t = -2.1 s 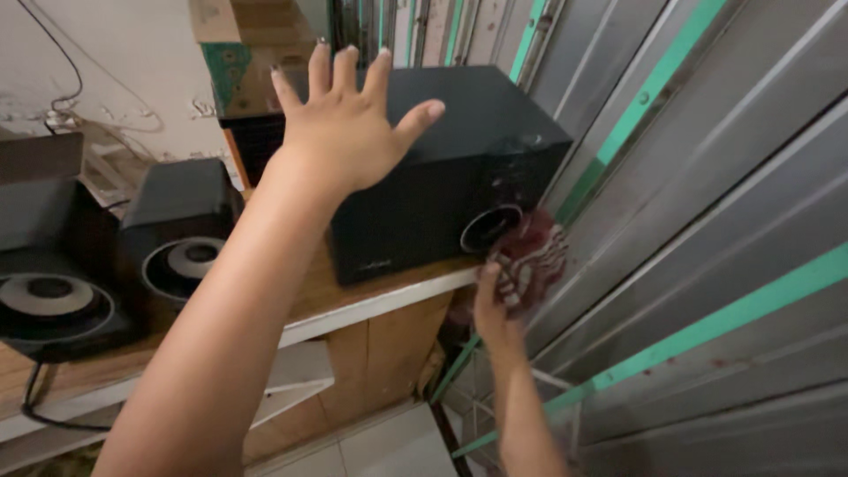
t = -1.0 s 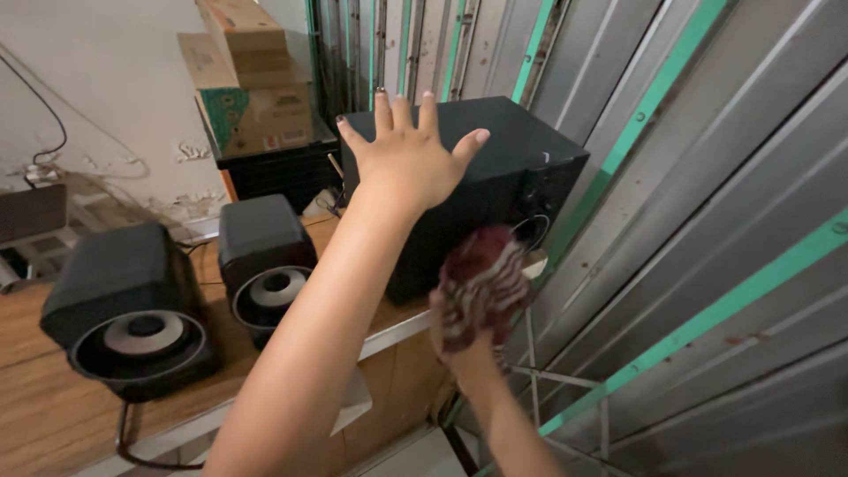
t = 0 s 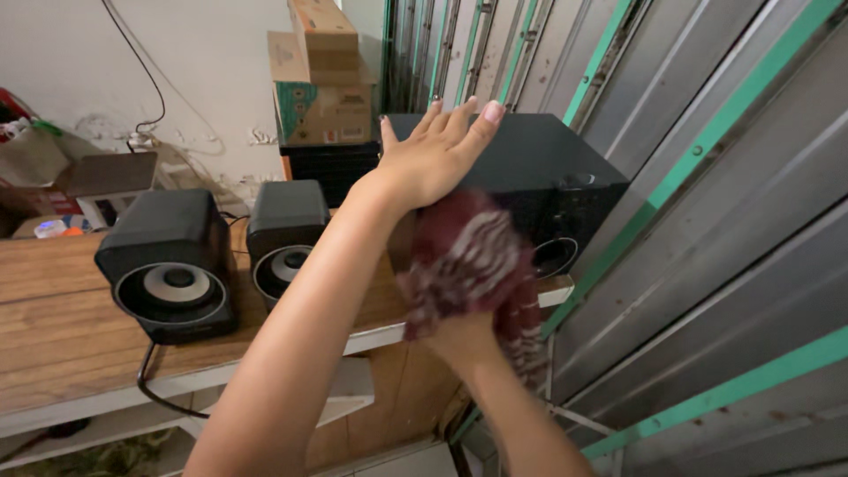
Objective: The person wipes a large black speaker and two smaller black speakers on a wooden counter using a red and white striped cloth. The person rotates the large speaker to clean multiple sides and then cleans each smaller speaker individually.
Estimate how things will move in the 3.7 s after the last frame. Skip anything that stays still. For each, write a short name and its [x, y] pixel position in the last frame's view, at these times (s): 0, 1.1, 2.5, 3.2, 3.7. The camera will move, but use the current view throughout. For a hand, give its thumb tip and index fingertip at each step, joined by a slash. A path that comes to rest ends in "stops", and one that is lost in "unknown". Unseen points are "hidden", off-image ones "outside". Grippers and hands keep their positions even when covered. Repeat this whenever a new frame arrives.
red and white striped cloth: [474, 272] [506, 246] [506, 242] stops
small black speaker: [172, 268] [199, 255] outside stops
small black speaker: [286, 245] [286, 245] [286, 245] [138, 225] [133, 260]
left hand: [497, 122]/[476, 96] [243, 266]/[73, 221] [304, 269]/[134, 216] [198, 265]/[38, 200] [193, 297]/[28, 241]
right hand: [417, 297]/[416, 267] [441, 231]/[447, 240] [441, 233]/[454, 242] [442, 233]/[453, 246] [440, 231]/[449, 237]

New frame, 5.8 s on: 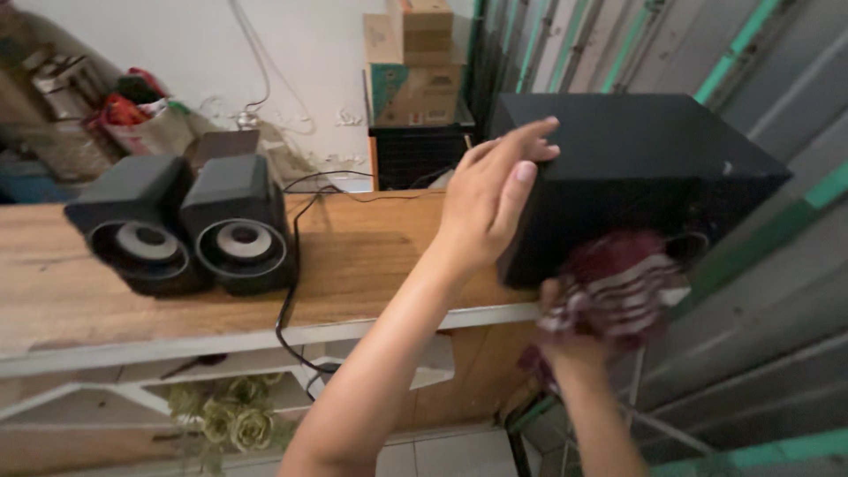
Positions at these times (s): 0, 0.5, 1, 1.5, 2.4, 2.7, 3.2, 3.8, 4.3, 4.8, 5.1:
red and white striped cloth: [612, 294] [563, 272] [646, 232] [595, 325] [535, 332] [582, 274] [546, 318] [518, 425] [419, 236] [480, 253] [470, 240]
left hand: [527, 161]/[549, 119] [533, 158]/[548, 114] [548, 166]/[551, 130] [537, 160]/[523, 139] [537, 151]/[547, 132] [538, 150]/[546, 134] [535, 151]/[540, 135] [481, 392]/[510, 336] [488, 229]/[478, 205] [504, 105]/[508, 96] [508, 175]/[545, 184]
right hand: [571, 301]/[557, 283] [492, 287]/[506, 266] [576, 235]/[581, 231] [550, 320]/[555, 296] [526, 349]/[510, 328] [529, 268]/[554, 249] [518, 312]/[535, 291] [543, 325]/[523, 310] [656, 64]/[673, 27] [614, 115]/[624, 94] [612, 115]/[622, 93]

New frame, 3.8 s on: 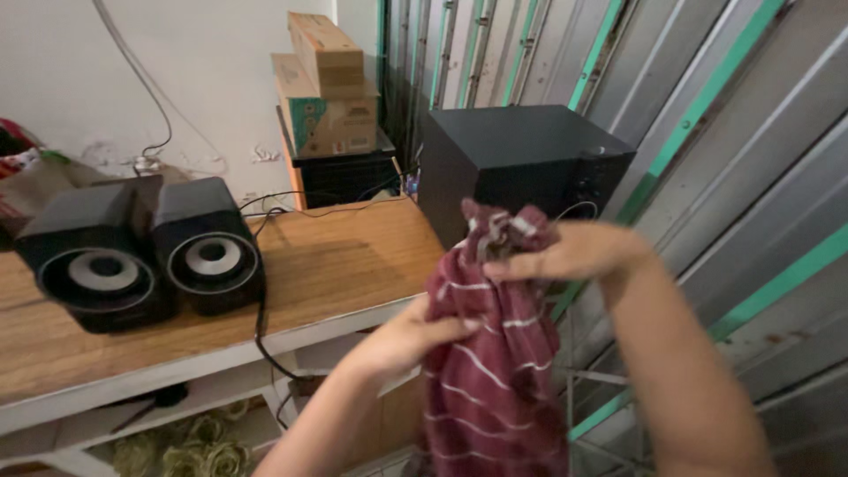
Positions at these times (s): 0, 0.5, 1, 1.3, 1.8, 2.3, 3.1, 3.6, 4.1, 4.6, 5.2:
red and white striped cloth: [496, 344] [384, 228] [434, 237] [421, 232] [424, 247] [442, 230] [442, 223] [417, 239] [419, 233] [425, 243] [423, 265]
left hand: [466, 323]/[474, 288] [441, 212]/[426, 198] [438, 116]/[438, 110] [445, 172]/[472, 180] [418, 126]/[441, 147] [440, 124]/[450, 138] [452, 132]/[473, 136] [429, 182]/[431, 202] [416, 117]/[441, 135] [443, 188]/[454, 194] [408, 166]/[444, 179]
right hand: [501, 264]/[483, 261] [538, 81]/[543, 57] [516, 118]/[519, 105] [515, 119]/[517, 104] [512, 119]/[515, 104] [513, 116]/[516, 100] [512, 119]/[515, 103] [516, 112]/[518, 95] [515, 119]/[518, 103] stops

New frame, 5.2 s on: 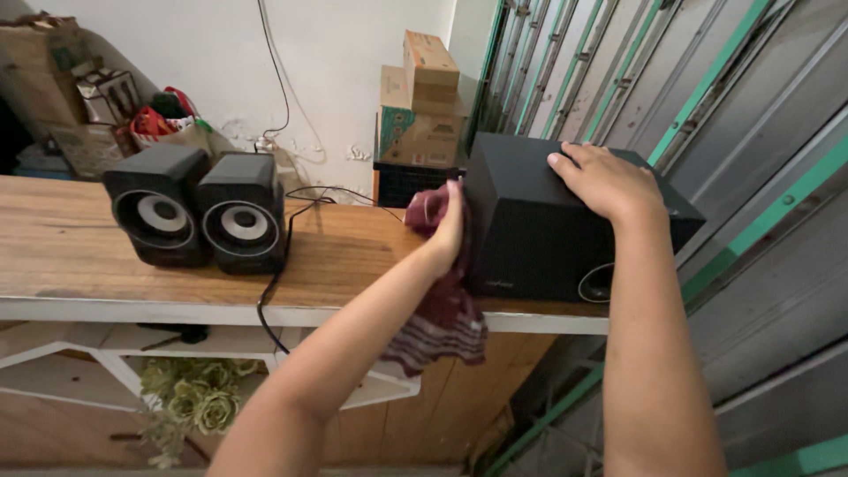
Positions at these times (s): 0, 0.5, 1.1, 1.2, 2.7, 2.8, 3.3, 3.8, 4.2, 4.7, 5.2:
red and white striped cloth: [441, 285] [462, 239] [438, 276] [436, 286] [623, 330] [610, 342] [615, 342] [674, 301] [604, 254] [567, 284] [633, 357]
large black speaker: [570, 220] [570, 220] [570, 220] [570, 220] [554, 221] [551, 220] [551, 217] [540, 178] [553, 175] [550, 179] [538, 208]
left hand: [448, 183]/[487, 205] [474, 135]/[507, 152] [464, 256]/[475, 276] [457, 273]/[472, 287] [516, 235]/[524, 168] [512, 236]/[521, 170] [486, 236]/[486, 174] [470, 224]/[461, 172] [451, 222]/[439, 176] [443, 221]/[434, 177] [445, 222]/[430, 188]
right hand: [554, 157]/[569, 142] [555, 156]/[569, 140] [560, 157]/[574, 144] [573, 146]/[585, 131] [640, 245]/[621, 247] [625, 244]/[608, 251] [621, 239]/[606, 246] [711, 268]/[709, 256] [625, 217]/[610, 213] [561, 251]/[554, 242] [637, 301]/[647, 317]

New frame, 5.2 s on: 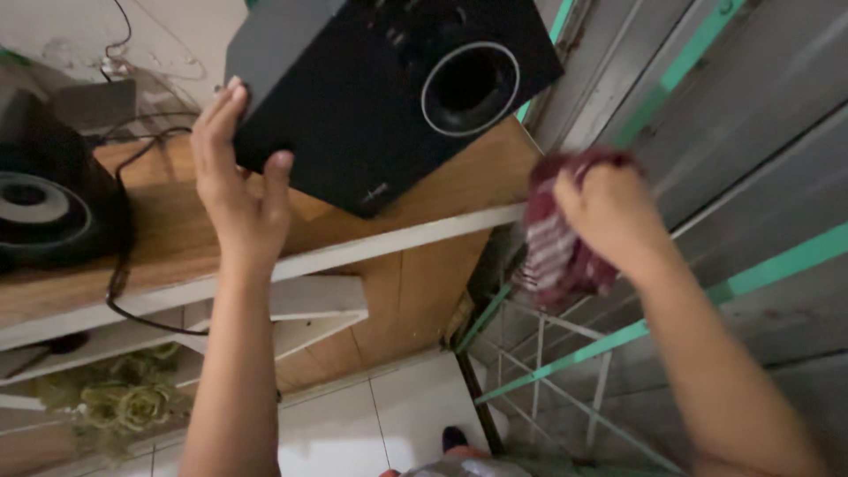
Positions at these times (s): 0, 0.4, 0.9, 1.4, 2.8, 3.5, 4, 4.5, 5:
red and white striped cloth: [563, 238] [501, 166] [480, 224] [521, 162] [527, 205] [526, 145] [539, 177] [470, 158] [505, 204]
large black speaker: [391, 93] [390, 34] [388, 59] [385, 41] [381, 47] [381, 50] [383, 53] [353, 36] [320, 37]
left hand: [282, 143]/[237, 99] [270, 145]/[226, 94] [273, 146]/[232, 103] [271, 150]/[231, 100] [276, 151]/[235, 102] [270, 146]/[226, 98] [265, 143]/[223, 105] [240, 155]/[196, 122] [226, 158]/[189, 130]
right hand: [560, 176]/[574, 191] [468, 103]/[472, 104] [453, 200]/[459, 193] [478, 129]/[475, 124] [489, 159]/[491, 155] [433, 134]/[434, 127] [516, 181]/[522, 190] [389, 128]/[386, 119] [470, 229]/[466, 213]

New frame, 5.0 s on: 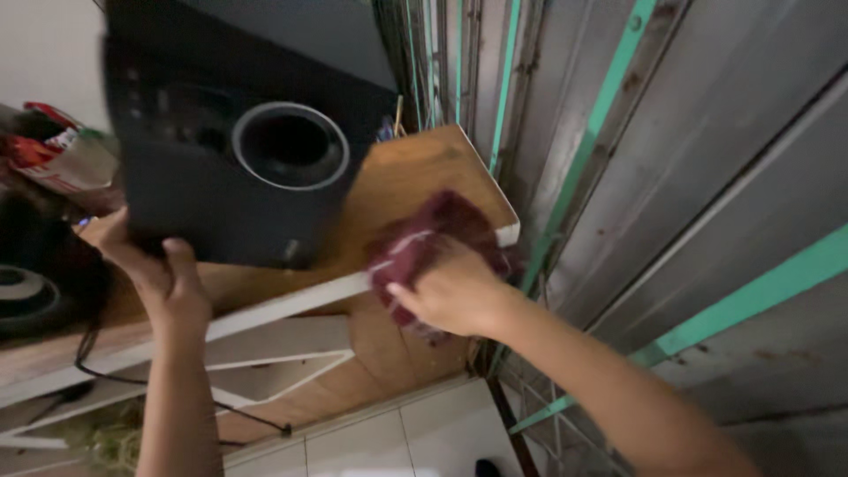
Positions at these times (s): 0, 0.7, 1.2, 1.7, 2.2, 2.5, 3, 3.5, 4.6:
red and white striped cloth: [431, 258] [437, 224] [462, 224] [515, 289] [507, 184] [539, 225] [532, 241] [528, 221] [499, 337]
large black speaker: [245, 126] [291, 114] [303, 129] [306, 123] [326, 142] [381, 151] [386, 163] [400, 149] [373, 120]
left hand: [171, 233]/[137, 213] [199, 225]/[160, 192] [211, 215]/[169, 176] [222, 209]/[175, 165] [240, 202]/[198, 154] [278, 196]/[249, 147] [292, 191]/[260, 136] [302, 166]/[318, 214] [252, 130]/[264, 169]
right hand: [393, 285]/[395, 268] [377, 188]/[374, 176] [429, 167]/[429, 154] [516, 250]/[522, 251] [454, 112]/[495, 104] [502, 152]/[550, 157] [504, 166]/[544, 175] [520, 95]/[532, 133] [465, 308]/[479, 277]

